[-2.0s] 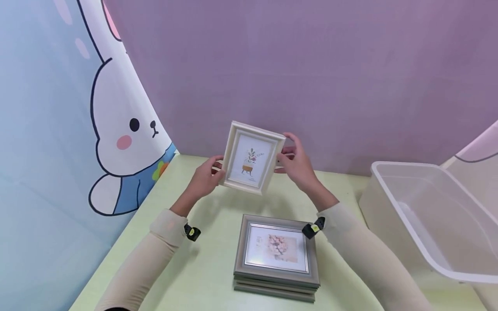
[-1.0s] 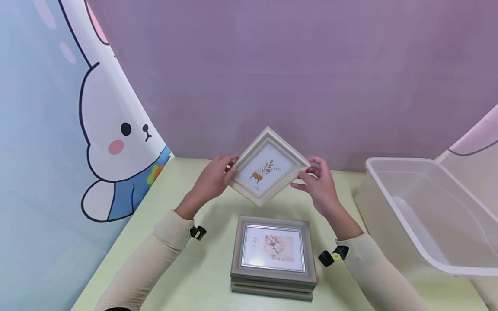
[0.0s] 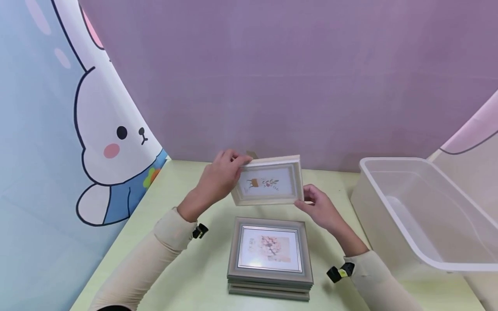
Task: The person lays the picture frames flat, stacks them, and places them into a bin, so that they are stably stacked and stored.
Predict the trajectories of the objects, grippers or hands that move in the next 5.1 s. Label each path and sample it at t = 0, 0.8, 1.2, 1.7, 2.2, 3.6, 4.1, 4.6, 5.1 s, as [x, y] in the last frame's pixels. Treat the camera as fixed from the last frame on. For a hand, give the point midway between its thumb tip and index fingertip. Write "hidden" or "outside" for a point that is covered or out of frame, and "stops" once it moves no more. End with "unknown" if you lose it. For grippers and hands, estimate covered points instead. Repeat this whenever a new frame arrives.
cream picture frame with plant print: [267, 181] [266, 183] [267, 185] [266, 188] [265, 189] stops
left hand: [245, 165] [245, 167] [246, 168] [246, 168] [246, 170] [230, 173] [232, 172] [232, 164] [234, 164]
right hand: [295, 198] [298, 179] [301, 173] [295, 179] [295, 183] [304, 186] stops

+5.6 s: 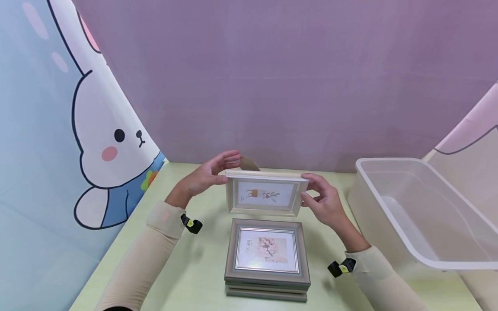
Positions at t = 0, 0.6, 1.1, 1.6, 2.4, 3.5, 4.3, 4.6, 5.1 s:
cream picture frame with plant print: [265, 193] [268, 189] [268, 189] [268, 191] [269, 197] [270, 216] [270, 224] [270, 226] [270, 229]
left hand: [233, 165] [234, 165] [233, 168] [233, 171] [234, 173] [235, 187] [235, 197] [235, 199] [236, 204]
right hand: [301, 186] [303, 184] [303, 185] [303, 185] [306, 186] [301, 197] [298, 202] [296, 204] [297, 208]

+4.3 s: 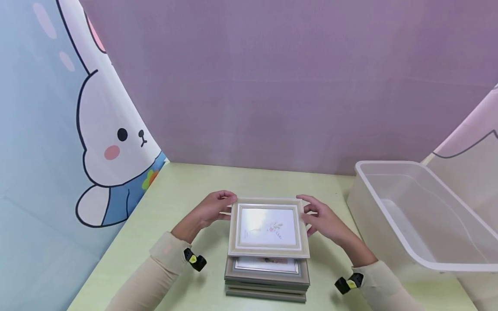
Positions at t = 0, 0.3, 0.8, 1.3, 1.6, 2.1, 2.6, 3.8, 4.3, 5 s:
cream picture frame with plant print: [268, 227] [268, 229] [269, 232] [269, 239] [270, 241] [270, 245] [267, 248] stops
left hand: [235, 199] [235, 202] [235, 206] [237, 212] [237, 214] [238, 216] [237, 225] stops
right hand: [297, 206] [296, 209] [296, 213] [296, 219] [297, 223] [297, 226] [295, 230] [344, 201] [368, 203] [380, 209]

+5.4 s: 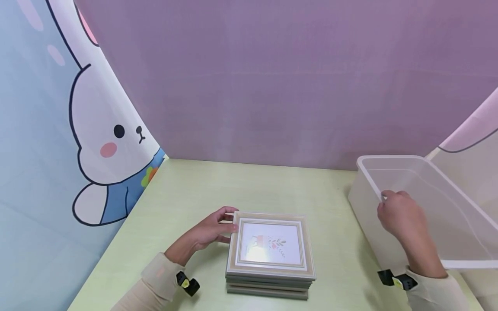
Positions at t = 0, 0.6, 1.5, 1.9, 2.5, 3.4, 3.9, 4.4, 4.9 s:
translucent white plastic bin: [424, 214] [404, 207] [366, 195] [349, 191] [324, 182] [296, 176] [288, 175] stops
right hand: [383, 200] [367, 199] [339, 200] [330, 200] [316, 197] [295, 193] [286, 193] [292, 197] [303, 223]

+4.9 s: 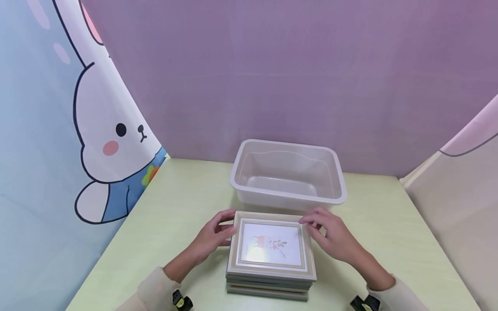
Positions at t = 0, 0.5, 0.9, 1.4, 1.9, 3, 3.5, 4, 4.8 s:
cream picture frame with plant print: [272, 243] [272, 243] [272, 243] [271, 245] [271, 245] [276, 241] [283, 229] [287, 190] [294, 145]
stack of gray picture frames: [269, 288] [269, 288] [269, 288] [269, 288] [269, 288] [275, 287] [282, 280] [286, 242] [290, 188]
left hand: [236, 220] [232, 227] [232, 232] [233, 232] [232, 233] [234, 229] [234, 214] [236, 175] [249, 132]
right hand: [303, 226] [307, 231] [309, 240] [308, 241] [307, 240] [316, 240] [329, 226] [339, 187] [335, 143]

